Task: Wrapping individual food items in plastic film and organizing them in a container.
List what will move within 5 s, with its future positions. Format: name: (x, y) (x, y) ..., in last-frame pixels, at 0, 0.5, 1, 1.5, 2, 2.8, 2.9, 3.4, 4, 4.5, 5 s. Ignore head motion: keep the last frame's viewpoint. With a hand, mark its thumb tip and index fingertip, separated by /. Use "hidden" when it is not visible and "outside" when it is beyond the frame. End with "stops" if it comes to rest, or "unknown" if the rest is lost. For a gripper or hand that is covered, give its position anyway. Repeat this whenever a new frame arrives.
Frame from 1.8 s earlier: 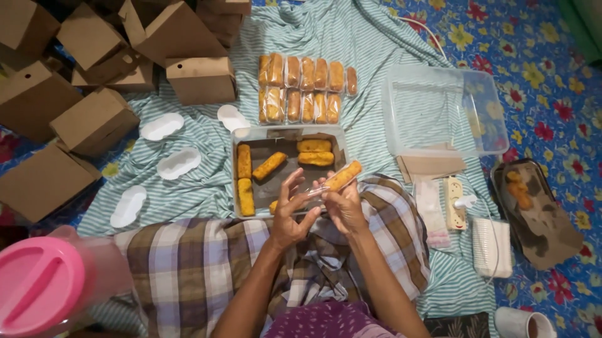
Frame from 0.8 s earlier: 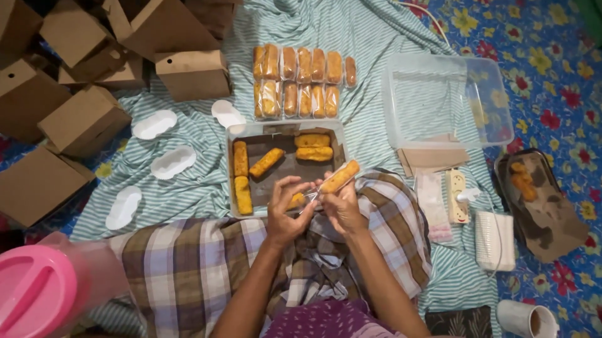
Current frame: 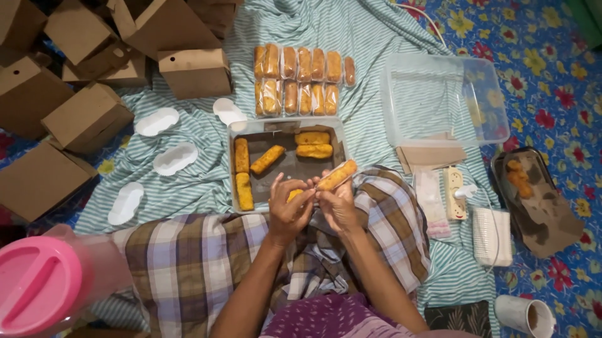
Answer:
breaded snack in clear plastic wrapper: (337, 176) (336, 174) (339, 174) (351, 170) (345, 173) (345, 173) (345, 173) (360, 168) (356, 170) (354, 173) (353, 175)
left hand: (312, 195)/(314, 194) (313, 193)/(317, 193) (313, 196)/(321, 199) (305, 202)/(311, 207) (318, 198)/(316, 197) (321, 201)/(320, 197) (322, 202)/(320, 197) (315, 194)/(306, 188) (321, 199)/(321, 198) (316, 198)/(314, 200) (317, 200)/(314, 202)
right hand: (314, 196)/(337, 175) (314, 192)/(337, 170) (314, 191)/(337, 174) (327, 184)/(349, 166) (321, 191)/(345, 167) (322, 190)/(344, 170) (324, 188)/(345, 169) (337, 180)/(362, 160) (330, 183)/(361, 162) (329, 186)/(356, 166) (328, 189)/(356, 167)

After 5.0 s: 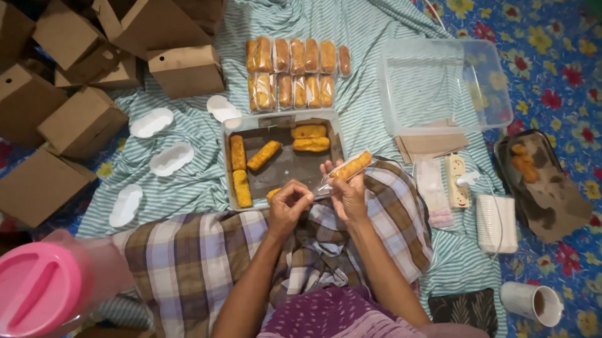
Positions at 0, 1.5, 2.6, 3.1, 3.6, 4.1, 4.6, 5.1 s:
breaded snack in clear plastic wrapper: (350, 167) (434, 216) (374, 229) (360, 210) (364, 195) (369, 178) (350, 145) (335, 149)
left hand: (314, 194)/(311, 196) (308, 199)/(311, 194) (312, 190)/(314, 192) (313, 187)/(314, 188) (299, 196)/(300, 195) (305, 195)/(303, 184) (307, 162)/(308, 160) (326, 178)/(322, 175)
right hand: (325, 183)/(353, 159) (407, 223)/(427, 205) (346, 258)/(374, 203) (338, 237)/(357, 196) (344, 222)/(365, 190) (351, 200)/(365, 175) (331, 164)/(350, 138) (322, 173)/(337, 145)

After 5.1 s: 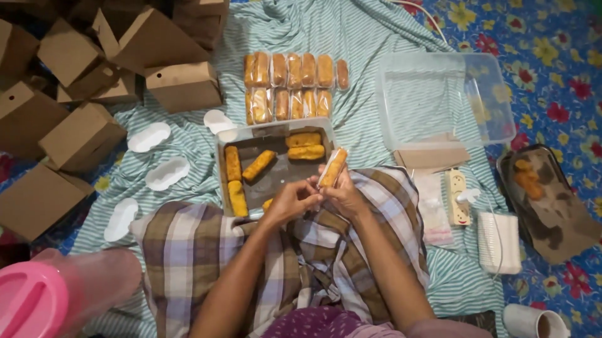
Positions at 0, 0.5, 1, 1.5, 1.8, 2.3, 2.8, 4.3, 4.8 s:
breaded snack in clear plastic wrapper: (332, 169) (317, 189) (312, 197) (311, 199) (309, 199) (321, 183) (351, 164) (329, 184) (327, 184)
left hand: (322, 199)/(318, 195) (316, 186)/(312, 178) (305, 179)/(301, 170) (298, 175)/(301, 172) (295, 174)/(299, 175) (287, 169)/(290, 168) (326, 202)/(331, 196) (315, 193)/(321, 200) (315, 195)/(318, 195)
right hand: (318, 193)/(334, 165) (311, 219)/(311, 177) (311, 229)/(304, 184) (313, 233)/(301, 185) (311, 231)/(301, 187) (310, 208)/(318, 178) (333, 187)/(351, 159) (332, 178)/(320, 175) (328, 184)/(319, 164)

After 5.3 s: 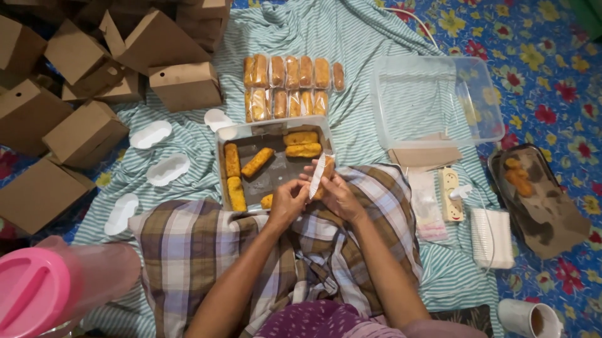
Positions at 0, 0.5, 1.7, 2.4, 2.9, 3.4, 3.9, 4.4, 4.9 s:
breaded snack in clear plastic wrapper: (322, 177) (321, 173) (310, 164) (317, 167) (312, 179) (307, 186) (305, 188) stops
left hand: (308, 186)/(312, 184) (321, 194)/(313, 182) (312, 185)/(302, 173) (318, 188)/(308, 177) (292, 172)/(291, 164) (290, 169)/(294, 163) (284, 167)/(287, 165) (289, 166)/(288, 163) (296, 169)/(291, 163)
right hand: (321, 177)/(313, 159) (317, 179)/(320, 157) (314, 184)/(311, 183) (315, 178)/(308, 177) (310, 190)/(303, 177) (302, 212)/(297, 188) (300, 214)/(296, 190) stops

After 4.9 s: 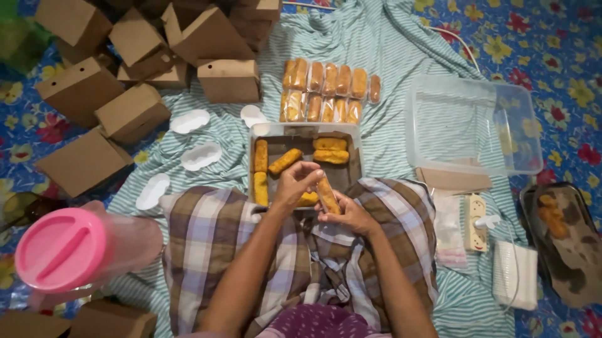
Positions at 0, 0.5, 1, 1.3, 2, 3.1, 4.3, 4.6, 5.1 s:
breaded snack in clear plastic wrapper: (327, 195) (328, 195) (329, 193) (329, 194) (329, 193) (328, 197) (329, 198) (329, 194) (352, 178)
left hand: (323, 172)/(319, 165) (323, 173)/(322, 170) (324, 173)/(321, 172) (323, 174)/(321, 173) (322, 174)/(320, 171) (327, 182)/(318, 162) (328, 183)/(321, 169) (327, 178)/(319, 163) (329, 185)/(329, 185)
right hand: (321, 219)/(316, 194) (322, 220)/(319, 192) (324, 217)/(321, 189) (322, 218)/(318, 187) (323, 218)/(319, 192) (324, 219)/(319, 191) (325, 219)/(319, 188) (325, 214)/(321, 186) (338, 193)/(344, 168)

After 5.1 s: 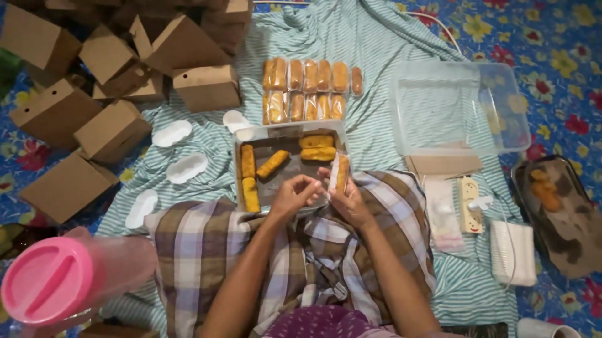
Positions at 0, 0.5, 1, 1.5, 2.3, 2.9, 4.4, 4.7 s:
breaded snack in clear plastic wrapper: (340, 175) (337, 176) (330, 176) (330, 178) (317, 165) (319, 167) (315, 162) (318, 154)
left hand: (318, 183)/(318, 183) (330, 200)/(327, 185) (329, 198)/(325, 182) (326, 201)/(322, 187) (318, 185)/(312, 171) (318, 188)/(310, 165) (317, 185)/(308, 165) (315, 178)/(301, 158)
right hand: (327, 190)/(331, 164) (337, 179)/(332, 161) (331, 182)/(325, 165) (342, 175)/(336, 157) (326, 186)/(326, 169) (329, 184)/(326, 168) (314, 179)/(321, 160) (316, 168)/(322, 156)

